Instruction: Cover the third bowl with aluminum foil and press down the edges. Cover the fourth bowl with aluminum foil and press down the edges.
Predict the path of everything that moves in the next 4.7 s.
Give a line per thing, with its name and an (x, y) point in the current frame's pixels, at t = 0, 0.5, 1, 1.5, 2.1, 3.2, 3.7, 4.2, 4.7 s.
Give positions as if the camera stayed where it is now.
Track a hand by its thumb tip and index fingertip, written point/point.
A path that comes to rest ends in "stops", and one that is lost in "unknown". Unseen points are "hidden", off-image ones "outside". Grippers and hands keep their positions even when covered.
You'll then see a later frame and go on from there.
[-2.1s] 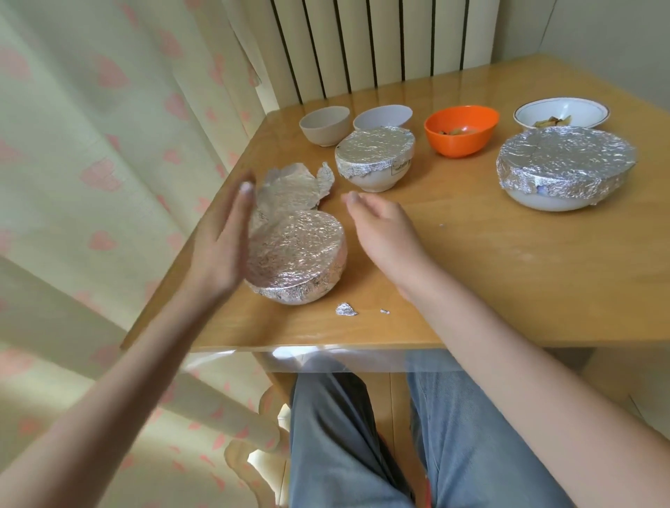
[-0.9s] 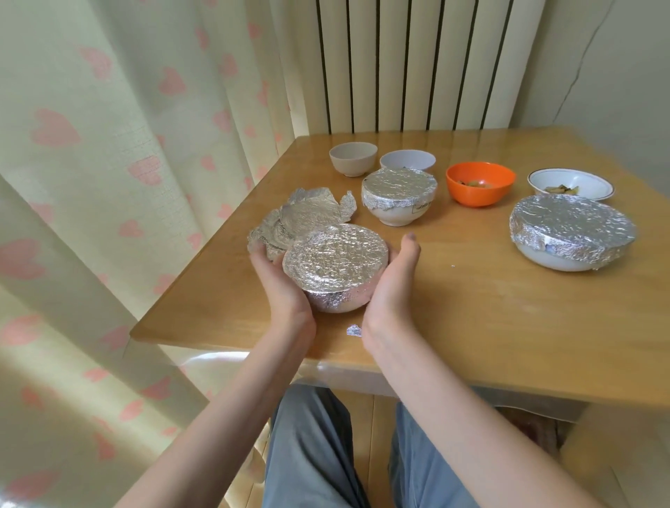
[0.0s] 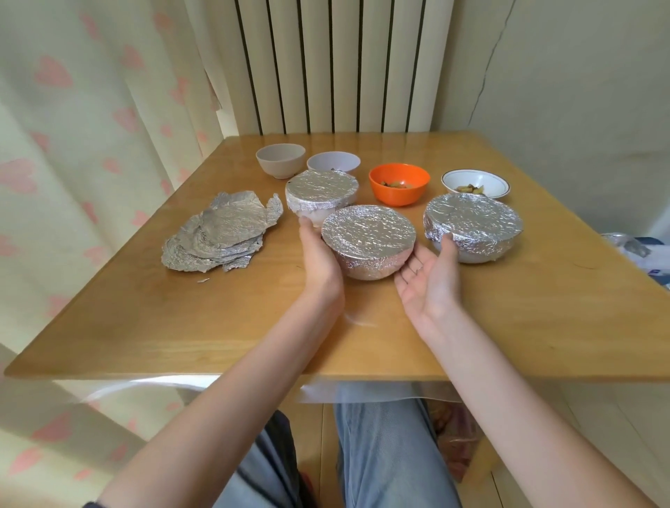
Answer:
medium foil-covered white bowl: (368, 242) (368, 242) (375, 230) stops
orange plastic bowl: (399, 183) (399, 183) (399, 183) (399, 183) (390, 163) (284, 261) (273, 282) stops
crinkled aluminum foil sheet: (237, 219) (237, 219) (237, 219) (230, 213) (239, 218) (236, 204) (243, 193) (288, 233) (287, 255)
left hand: (308, 218)/(344, 218) (304, 220)/(343, 215) (312, 223)/(341, 220) (270, 222)/(266, 211) (278, 230)/(262, 225) (191, 192)/(197, 195) (193, 170)/(201, 172) (262, 207)/(250, 189) (253, 235)/(250, 227)
right hand: (441, 232)/(400, 233) (438, 232)/(401, 238) (428, 236)/(411, 236) (407, 171)/(398, 170) (398, 164)/(397, 165) (296, 283)/(285, 286) (289, 189)/(298, 169) (304, 191)/(307, 186) (312, 219)/(320, 196)

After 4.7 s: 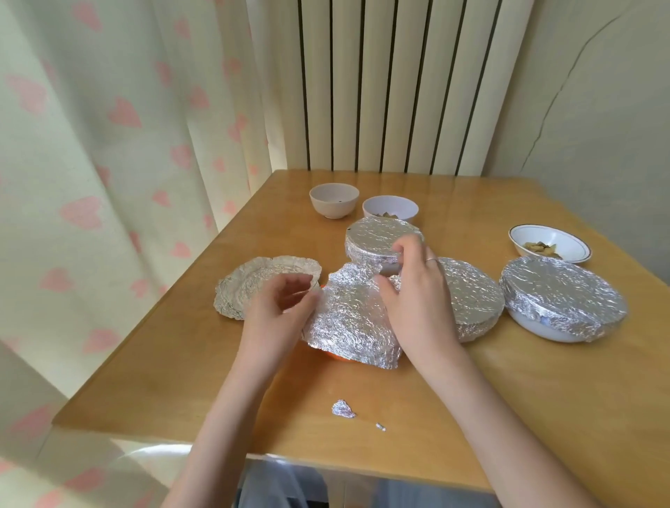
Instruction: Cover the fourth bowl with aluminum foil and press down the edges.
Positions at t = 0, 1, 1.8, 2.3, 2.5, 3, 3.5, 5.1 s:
medium foil-covered white bowl: (469, 299) (469, 299) (469, 299) (469, 299) (469, 299) (469, 299) (469, 299) (467, 272)
crinkled aluminum foil sheet: (354, 316) (349, 351) (351, 349) (347, 344) (346, 343) (351, 345) stops
left hand: (317, 289)/(314, 279) (304, 332)/(296, 335) (359, 366)/(328, 291) (375, 388)/(319, 287) (377, 393)/(322, 293) (373, 406)/(323, 295) (373, 406)/(320, 299) (396, 201)/(407, 258)
right hand: (380, 277)/(392, 253) (392, 334)/(412, 306) (447, 292)/(430, 271) (360, 330)/(353, 292) (359, 329)/(353, 290) (354, 300)/(350, 270) (334, 290)/(354, 315) (523, 275)/(497, 264)

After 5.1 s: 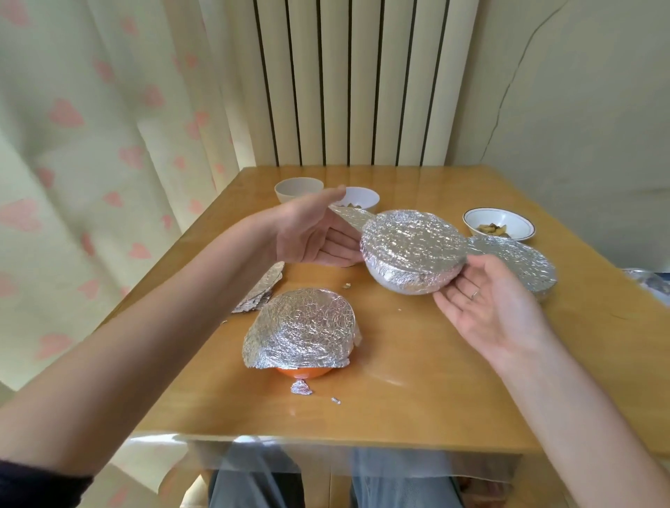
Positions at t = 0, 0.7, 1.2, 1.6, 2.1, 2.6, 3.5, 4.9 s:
medium foil-covered white bowl: (412, 251) (433, 190) (423, 213) stops
orange plastic bowl: (304, 361) (304, 361) (304, 361) (304, 361) (304, 361) (312, 339) (323, 314) (324, 323)
crinkled aluminum foil sheet: (303, 328) (303, 328) (303, 328) (303, 328) (303, 328) (312, 326) (323, 305) (320, 306)
left hand: (345, 189)/(361, 243) (394, 185)/(419, 194) (402, 206)/(409, 213) (391, 193)/(400, 205) (309, 312)/(295, 265) (338, 373)/(291, 270) (351, 342)/(283, 258) (241, 252)/(272, 244)
right hand: (460, 250)/(440, 243) (461, 164)/(450, 191) (436, 181)/(427, 205) (447, 157)/(447, 181) (320, 274)/(318, 247) (326, 308)/(325, 285) (312, 265)/(317, 285) (374, 245)/(357, 247)

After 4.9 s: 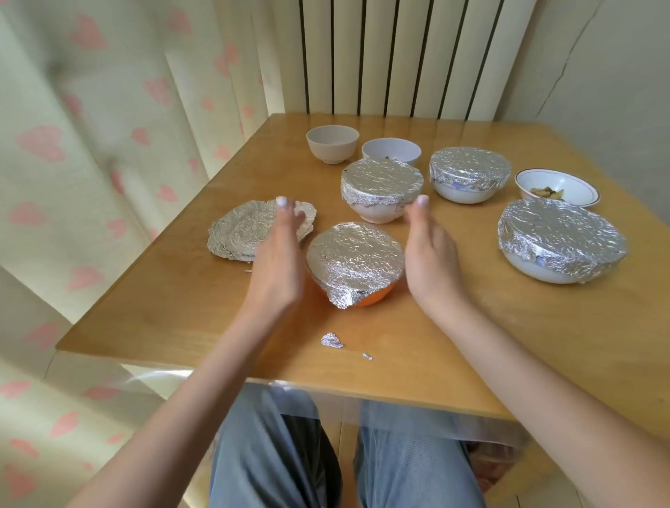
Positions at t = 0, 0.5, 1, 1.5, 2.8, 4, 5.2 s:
orange plastic bowl: (358, 279) (356, 273) (361, 274) (355, 276) (347, 278) (348, 278) (342, 280)
crinkled aluminum foil sheet: (355, 261) (354, 262) (359, 263) (354, 264) (348, 264) (359, 269) (344, 270)
left hand: (277, 195)/(306, 192) (333, 188)/(372, 219) (336, 196)/(361, 223) (326, 187)/(364, 225) (337, 195)/(372, 230) (378, 314)/(413, 276) (311, 327)/(387, 236)
right hand: (422, 197)/(399, 200) (391, 243)/(396, 226) (396, 239)/(388, 234) (377, 206)/(358, 229) (409, 232)/(380, 223) (380, 287)/(395, 280) (386, 307)/(378, 269)

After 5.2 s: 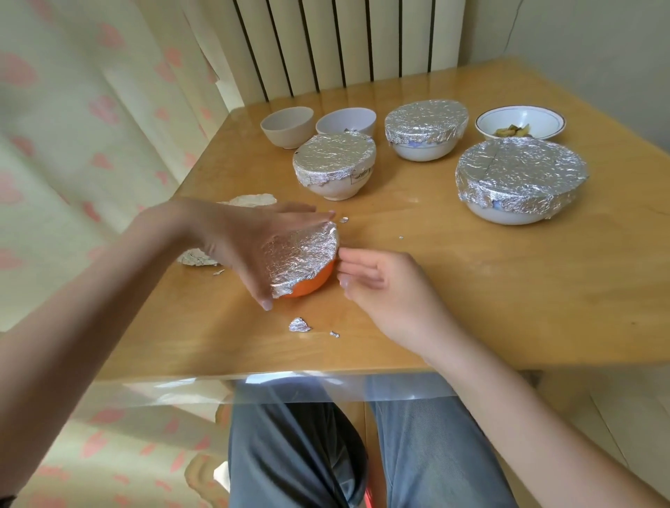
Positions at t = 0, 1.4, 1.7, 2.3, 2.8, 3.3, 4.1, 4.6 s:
orange plastic bowl: (299, 265) (290, 266) (288, 266) (285, 268) (290, 268) (289, 269) (280, 270) (287, 273)
crinkled aluminum foil sheet: (299, 255) (297, 259) (295, 260) (290, 263) (302, 258) (303, 260) (289, 260) (290, 268)
left hand: (272, 317)/(337, 212) (289, 313)/(339, 264) (288, 310)/(341, 263) (289, 308)/(345, 254) (296, 304)/(344, 240) (296, 308)/(345, 241) (298, 329)/(331, 193) (272, 317)/(343, 256)
right hand: (345, 283)/(334, 247) (321, 270)/(319, 257) (322, 266)/(323, 264) (310, 291)/(309, 259) (317, 274)/(329, 281) (314, 290)/(337, 274) (343, 293)/(335, 253) (289, 302)/(315, 272)

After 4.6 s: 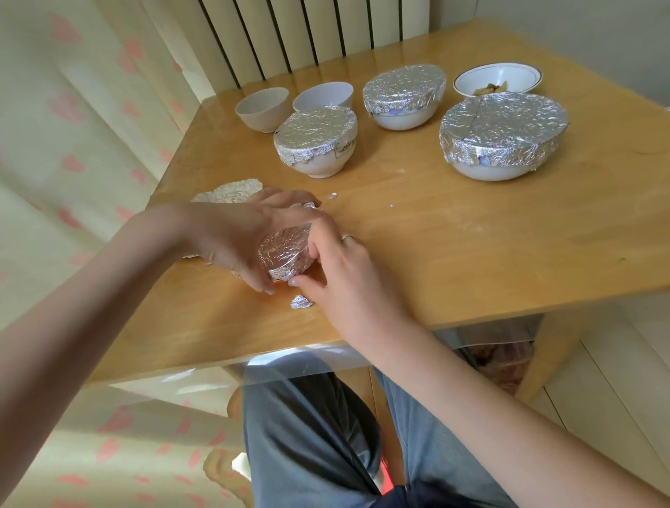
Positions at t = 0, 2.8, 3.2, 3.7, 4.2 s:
left hand: (273, 297)/(336, 228) (277, 295)/(343, 227) (284, 289)/(345, 231) (268, 313)/(314, 179) (237, 209)/(244, 195)
right hand: (288, 279)/(311, 246) (286, 275)/(312, 271) (285, 276)/(315, 273) (301, 278)/(323, 268) (274, 187)/(263, 176)

